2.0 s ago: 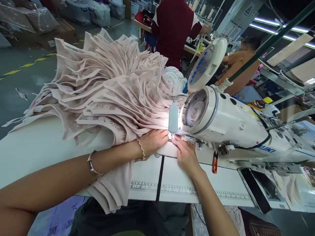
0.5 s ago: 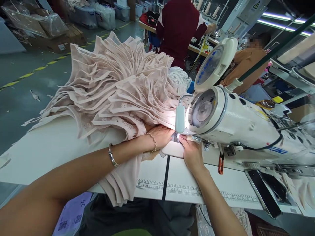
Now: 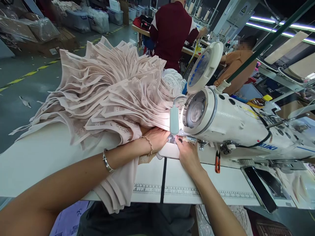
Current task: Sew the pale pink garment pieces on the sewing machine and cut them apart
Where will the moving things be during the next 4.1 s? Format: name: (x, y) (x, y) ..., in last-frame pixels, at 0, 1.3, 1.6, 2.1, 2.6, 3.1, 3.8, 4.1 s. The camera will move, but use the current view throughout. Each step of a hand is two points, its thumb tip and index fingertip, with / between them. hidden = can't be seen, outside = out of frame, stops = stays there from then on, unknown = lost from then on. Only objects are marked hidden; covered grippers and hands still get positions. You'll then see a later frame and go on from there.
bundle of pale pink garment pieces: (112, 87) (112, 87) (121, 88) (92, 118) (92, 108) (91, 96) stops
pale pink garment piece: (124, 180) (124, 180) (126, 167) (159, 180) (158, 161) (159, 164) (157, 143) (163, 142)
left hand: (168, 137)/(168, 135) (162, 148)/(161, 150) (129, 85)/(131, 76) (95, 120)/(89, 127) unknown
right hand: (185, 148)/(175, 137) (180, 144)/(177, 144) (122, 196)/(124, 170) (177, 160)/(167, 153) (174, 154)/(172, 157) (196, 146)/(192, 144) (188, 153)/(183, 152) (181, 148)/(180, 150)

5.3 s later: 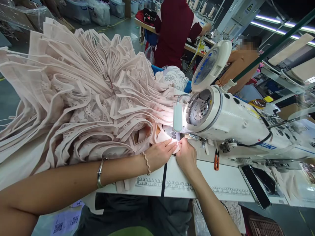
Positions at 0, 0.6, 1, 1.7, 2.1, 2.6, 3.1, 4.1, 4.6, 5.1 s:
left hand: (169, 150)/(177, 147) (172, 149)/(176, 145) (170, 142)/(170, 143) (173, 147)/(176, 144) (172, 146)/(175, 143) (171, 144)/(174, 142) (171, 142)/(174, 141) (170, 139)/(172, 139) (171, 142)/(172, 144) (171, 139)/(170, 142)
right hand: (180, 145)/(178, 146) (178, 150)/(177, 142) (177, 146)/(175, 141) (186, 146)/(176, 137) (185, 145)/(175, 136) (185, 143)/(175, 135) (186, 145)/(175, 136) (185, 144)/(178, 140) (179, 144)/(178, 146) (181, 143)/(179, 144)

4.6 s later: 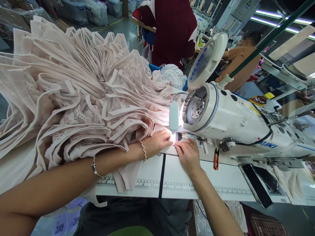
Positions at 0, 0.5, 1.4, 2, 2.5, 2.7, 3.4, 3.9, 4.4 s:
left hand: (169, 142)/(170, 143) (169, 138)/(168, 142) (169, 142)/(172, 143) (171, 143)/(169, 146) (171, 144)/(169, 146) (171, 143)/(168, 146) (169, 143)/(167, 147) (159, 142)/(170, 142) (166, 141)/(169, 141)
right hand: (177, 144)/(176, 145) (179, 142)/(177, 143) (177, 143)/(175, 146) (176, 145)/(173, 147) (179, 144)/(175, 145) (181, 145)/(175, 144) stops

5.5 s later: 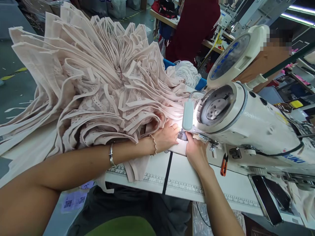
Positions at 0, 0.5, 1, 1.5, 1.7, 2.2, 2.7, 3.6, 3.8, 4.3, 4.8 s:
pale pink garment piece: (172, 126) (172, 120) (172, 118) (171, 121) (171, 121) (171, 121) (171, 121) (171, 121) (171, 121) hidden hidden
pale pink garment piece: (139, 166) (139, 166) (139, 166) (139, 166) (142, 153) (143, 155) (166, 151) (162, 148) (158, 145) (166, 141) (166, 136)
left hand: (178, 141)/(175, 134) (177, 135)/(179, 130) (177, 134)/(176, 132) (163, 151)/(162, 155) (138, 142)/(143, 139) (154, 161)/(140, 166) (156, 155)/(168, 159) (163, 148)/(167, 148) (147, 143)/(164, 147) (177, 156)/(183, 151) (173, 146)/(178, 142)
right hand: (191, 142)/(184, 132) (193, 144)/(183, 136) (190, 144)/(182, 134) (191, 145)/(182, 132) (189, 143)/(182, 131) (191, 144)/(182, 132) (189, 140)/(187, 136) (190, 149)/(187, 149) (193, 149)/(189, 148) (191, 146)/(188, 146) (196, 149)/(191, 147)

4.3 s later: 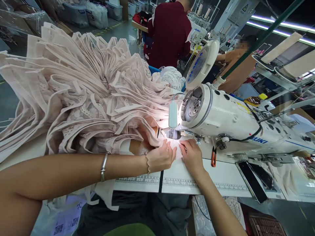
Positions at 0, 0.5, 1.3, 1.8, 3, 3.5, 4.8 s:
pale pink garment piece: (159, 142) (159, 138) (163, 138) (163, 137) (167, 143) (167, 142) (164, 137)
left hand: (170, 155)/(175, 149) (165, 146)/(169, 142) (166, 147)/(173, 144) (169, 145)/(171, 143) (170, 143)/(173, 142) (169, 141)/(172, 140) (167, 138)/(169, 138)
right hand: (182, 144)/(180, 144) (187, 146)/(182, 144) (178, 141)/(175, 144) (174, 146)/(171, 139) (181, 144)/(173, 134) (180, 143)/(173, 134) (182, 143)/(175, 137)

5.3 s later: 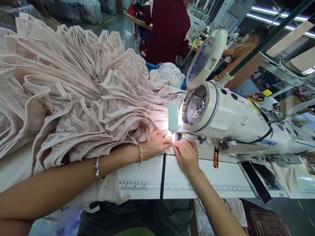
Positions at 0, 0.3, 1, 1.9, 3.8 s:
pale pink garment piece: (165, 138) (165, 139) (166, 140) (165, 140) (161, 125)
right hand: (175, 145)/(173, 148) (178, 143)/(175, 147) (182, 148)/(172, 147) (182, 148)/(172, 141) (185, 144)/(173, 134)

